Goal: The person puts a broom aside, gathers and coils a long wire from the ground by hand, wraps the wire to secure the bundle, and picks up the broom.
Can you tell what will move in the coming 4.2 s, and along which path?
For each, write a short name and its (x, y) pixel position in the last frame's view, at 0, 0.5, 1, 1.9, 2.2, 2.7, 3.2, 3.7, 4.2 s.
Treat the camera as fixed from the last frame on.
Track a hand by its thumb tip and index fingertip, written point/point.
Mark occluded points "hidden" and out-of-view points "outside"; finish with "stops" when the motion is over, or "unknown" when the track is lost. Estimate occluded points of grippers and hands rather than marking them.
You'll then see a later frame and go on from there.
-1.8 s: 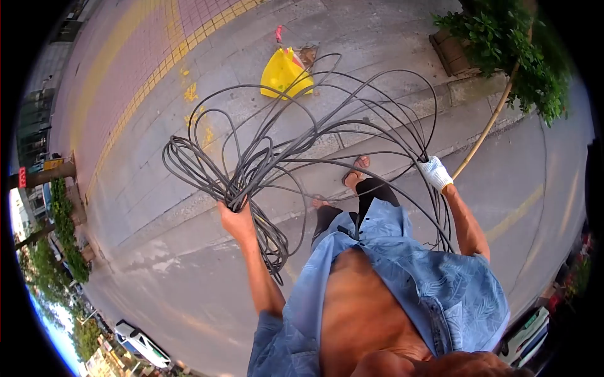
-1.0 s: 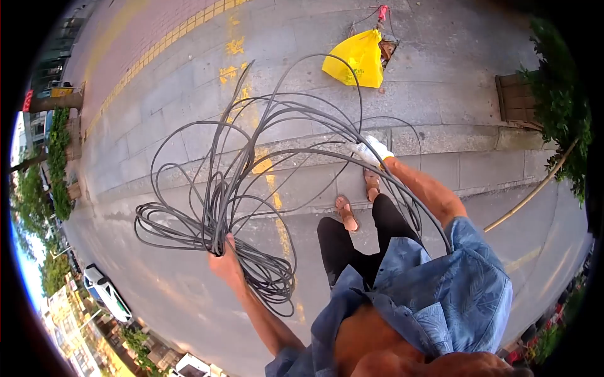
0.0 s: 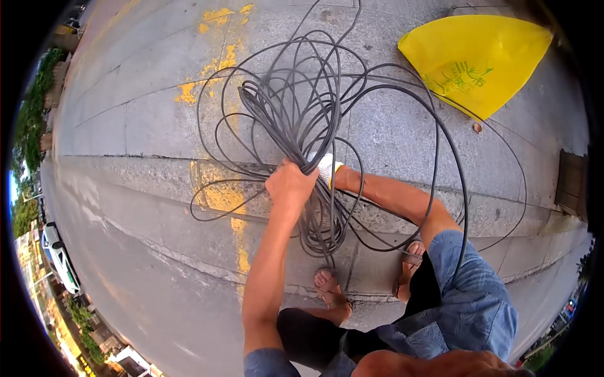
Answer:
long black wire bundle: (300, 156) (307, 147) (313, 146) (324, 162) (312, 153) (306, 146) (311, 152) (320, 150) (318, 154)
left hand: (316, 166)/(290, 167) (326, 157)/(301, 169) (323, 154)/(294, 162) (324, 155)/(300, 160) (322, 155)/(300, 162) (305, 161)/(299, 163) (299, 172)/(287, 162) (331, 164)/(302, 153) (337, 161)/(305, 151)
right hand: (310, 169)/(312, 171) (330, 170)/(331, 170) (324, 167)/(325, 169) (486, 299)/(488, 289) (460, 150)/(454, 156) (301, 156)/(322, 147) (309, 151)/(323, 156) (320, 154)/(331, 160) (500, 144)/(512, 139)

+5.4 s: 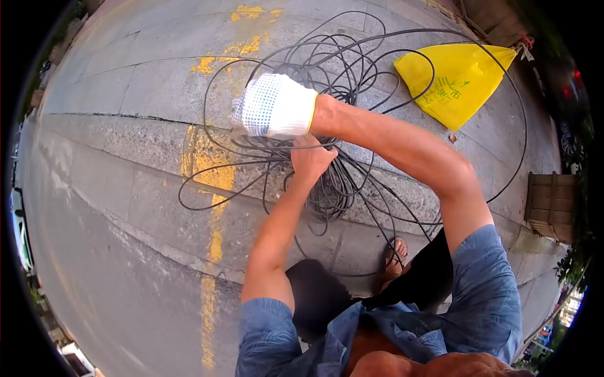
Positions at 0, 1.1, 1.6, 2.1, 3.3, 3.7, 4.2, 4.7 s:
long black wire bundle: (313, 137) (319, 142) (325, 148) (322, 147) (315, 139) (312, 148) (306, 148) (304, 153)
left hand: (335, 149)/(311, 129) (332, 159)/(307, 134) (334, 155)/(305, 131) (334, 156)/(304, 131) (325, 159)/(300, 133) (322, 163)/(304, 151) (327, 153)/(289, 152) (317, 158)/(288, 152)
right hand: (264, 110)/(252, 107) (323, 125)/(308, 112) (417, 269)/(427, 267) (434, 221)/(432, 218) (327, 149)/(340, 155) (311, 164)/(321, 166) (312, 186)/(316, 174) (353, 120)/(356, 119)

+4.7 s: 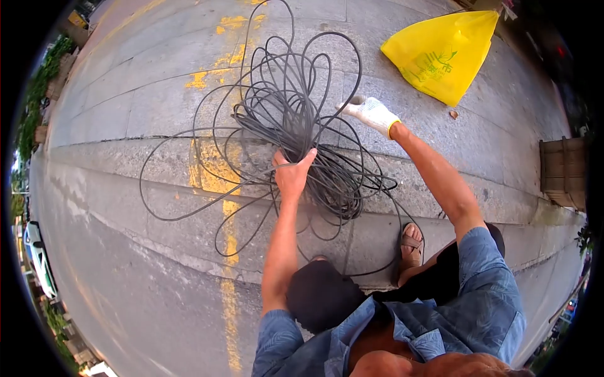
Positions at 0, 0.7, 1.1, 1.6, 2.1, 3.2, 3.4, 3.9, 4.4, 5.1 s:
long black wire bundle: (299, 149) (288, 178) (291, 182) (287, 189) (278, 187) (254, 197) (225, 180) (161, 189) (177, 192) (216, 182)
left hand: (313, 152)/(285, 151) (285, 184)/(280, 179) (283, 188)/(290, 183) (278, 195)/(286, 193) (272, 208)/(278, 192) (241, 233)/(243, 196) (219, 196)/(213, 176) (134, 169)/(140, 164) (151, 186)/(159, 172) (221, 187)/(218, 173)
right hand: (341, 110)/(346, 108) (305, 180)/(323, 173) (303, 178)/(320, 174) (300, 194)/(307, 195) (298, 198)/(288, 191) (276, 201)/(263, 187) (287, 168)/(293, 157) (370, 179)/(371, 161) (353, 181)/(354, 169) (362, 147)/(375, 144)

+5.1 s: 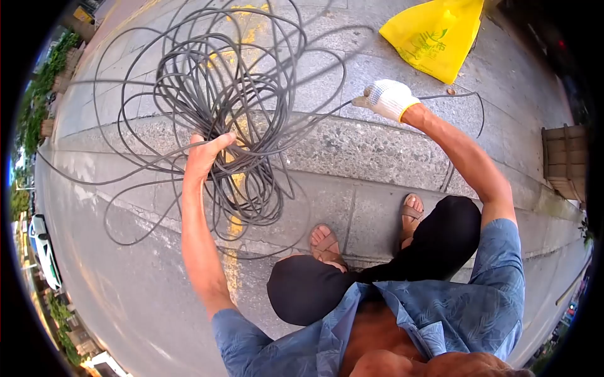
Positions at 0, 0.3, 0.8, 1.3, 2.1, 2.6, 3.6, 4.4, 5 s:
long black wire bundle: (225, 132) (210, 142) (207, 152) (218, 167) (291, 174) (306, 168) (320, 169) (314, 125) (322, 123)
left hand: (228, 134)/(227, 126) (218, 152)/(196, 137) (221, 154)/(200, 140) (242, 153)/(230, 139) (298, 182)/(296, 164) (315, 178)/(312, 154) (314, 184)/(315, 157) (318, 138)/(306, 104) (330, 99)/(327, 107)
right hand: (357, 105)/(370, 105) (346, 139)/(359, 134) (400, 99)/(389, 85) (247, 80)/(121, 63) (338, 151)/(340, 150) (345, 145)/(349, 143) (402, 105)/(401, 104) (413, 150)/(404, 149) (382, 155)/(376, 153)

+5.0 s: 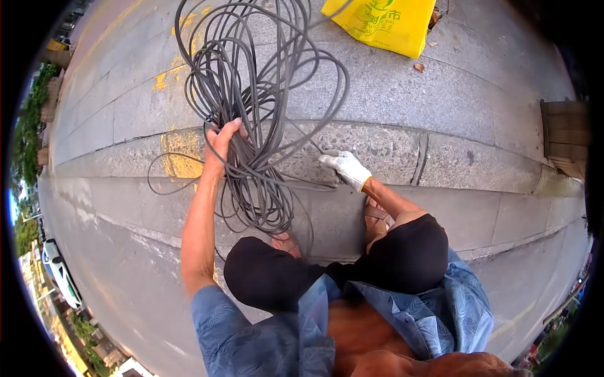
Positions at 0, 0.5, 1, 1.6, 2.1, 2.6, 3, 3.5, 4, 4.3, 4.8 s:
long black wire bundle: (243, 141) (245, 140) (240, 142) (263, 145) (254, 140) (259, 144) (256, 155) (231, 159) (205, 132) (223, 139) (240, 143)
left hand: (237, 120)/(240, 126) (244, 125)/(244, 132) (241, 125)/(242, 130) (266, 140)/(261, 145) (257, 137)/(258, 140) (260, 138)/(260, 137) (257, 153)/(261, 146) (238, 162)/(229, 146) (211, 136)/(205, 124) (236, 142)/(230, 133) (249, 148)/(246, 134)
right hand: (324, 159)/(321, 155) (327, 138)/(320, 142) (302, 164)/(298, 154) (277, 140)/(264, 131) (206, 115)/(213, 114) (210, 124)/(227, 128) (212, 117)/(229, 120) (190, 112)/(206, 119) (203, 160)/(217, 155) (221, 167)/(229, 164) (253, 191)/(231, 190)

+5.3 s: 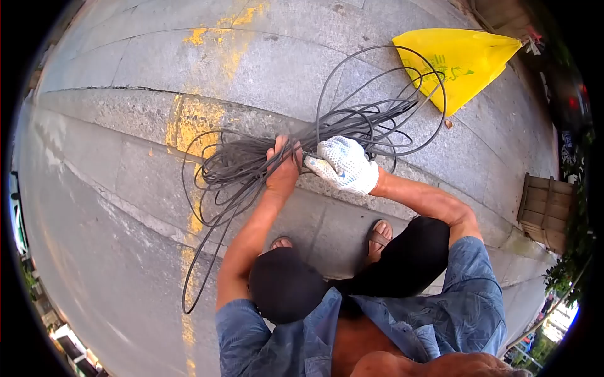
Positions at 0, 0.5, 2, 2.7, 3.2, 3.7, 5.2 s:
long black wire bundle: (297, 146) (299, 145) (301, 166) (302, 167) (301, 172) (300, 177) (276, 202)
left hand: (297, 151)/(294, 143) (294, 149)/(294, 142) (298, 190)/(285, 140) (309, 194)/(292, 154) (301, 187)/(288, 156) (294, 178)/(288, 159) (270, 206)/(271, 186)
right hand: (309, 169)/(320, 163) (324, 166)/(302, 154) (311, 135)/(321, 131) (309, 140)/(324, 141) (311, 160)/(326, 155) (304, 210)/(307, 214) (258, 139)/(270, 138)

